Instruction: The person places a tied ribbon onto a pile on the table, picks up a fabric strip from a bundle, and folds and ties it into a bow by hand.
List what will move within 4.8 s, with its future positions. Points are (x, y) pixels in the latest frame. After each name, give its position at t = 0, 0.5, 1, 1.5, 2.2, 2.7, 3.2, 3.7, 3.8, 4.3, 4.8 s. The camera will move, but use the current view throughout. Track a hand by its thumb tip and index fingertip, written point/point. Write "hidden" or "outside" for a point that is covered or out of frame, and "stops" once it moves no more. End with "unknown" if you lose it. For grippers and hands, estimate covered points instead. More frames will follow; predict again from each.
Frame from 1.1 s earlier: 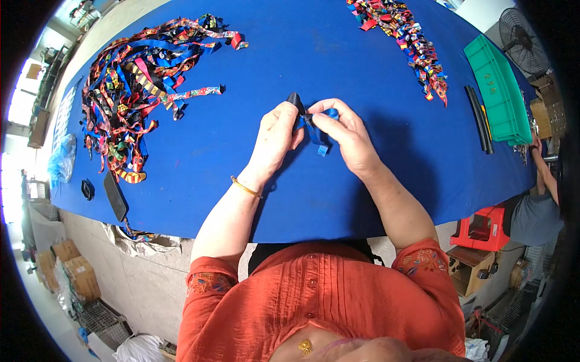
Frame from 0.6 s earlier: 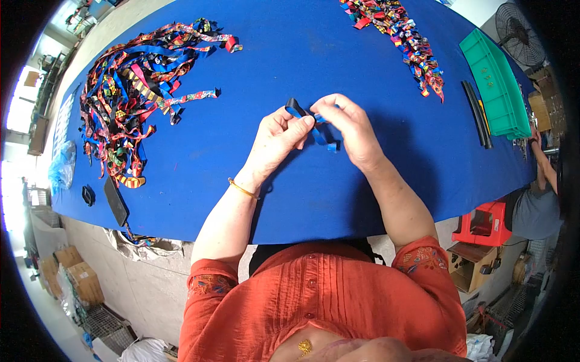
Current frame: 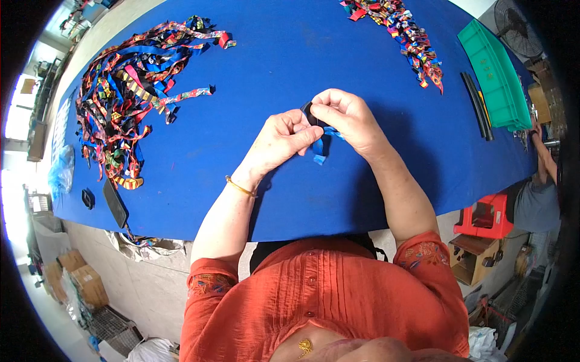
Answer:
blue and black ribbon: (320, 129) (317, 121) (310, 115) (307, 109) (311, 101) (301, 101) (305, 107) (303, 109) (304, 109) (306, 113) (319, 119)
left hand: (321, 132)/(311, 136) (317, 122)/(309, 129) (308, 113)/(301, 120) (303, 109)/(300, 112) (298, 102)/(291, 102) (305, 113)/(301, 100) (302, 109)/(309, 103) (304, 113)/(303, 111) (303, 111)/(302, 110) (294, 123)/(285, 111) (301, 124)/(314, 110)
right hand: (315, 107)/(311, 109) (320, 98)/(319, 100) (314, 106)/(313, 109) (316, 100)/(311, 105) (320, 99)/(320, 98) (313, 102)/(308, 99) (319, 97)/(314, 98) (315, 101)/(315, 99) (312, 104)/(312, 101) (317, 114)/(329, 103) (326, 106)/(336, 101)

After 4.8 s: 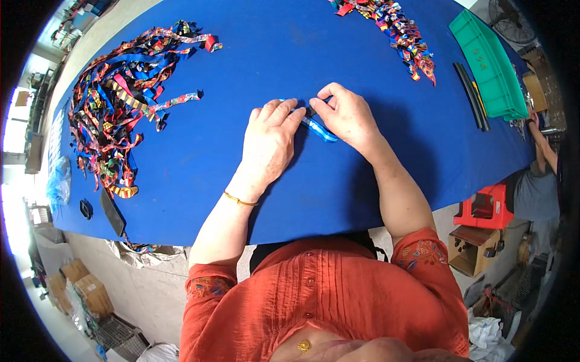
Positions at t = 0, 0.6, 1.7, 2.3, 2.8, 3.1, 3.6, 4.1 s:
left hand: (289, 125)/(302, 109) (286, 134)/(303, 117) (290, 136)/(302, 117) (294, 136)/(304, 122) (294, 138)/(305, 125) (291, 135)/(301, 130) (259, 111)/(266, 104) (295, 119)/(283, 101)
right hand: (315, 104)/(325, 99) (316, 105)/(323, 106) (318, 138)/(326, 132) (320, 119)/(331, 120) (319, 111)/(322, 110) (320, 99)/(322, 101) (317, 104)/(322, 98) (308, 117)/(306, 110)

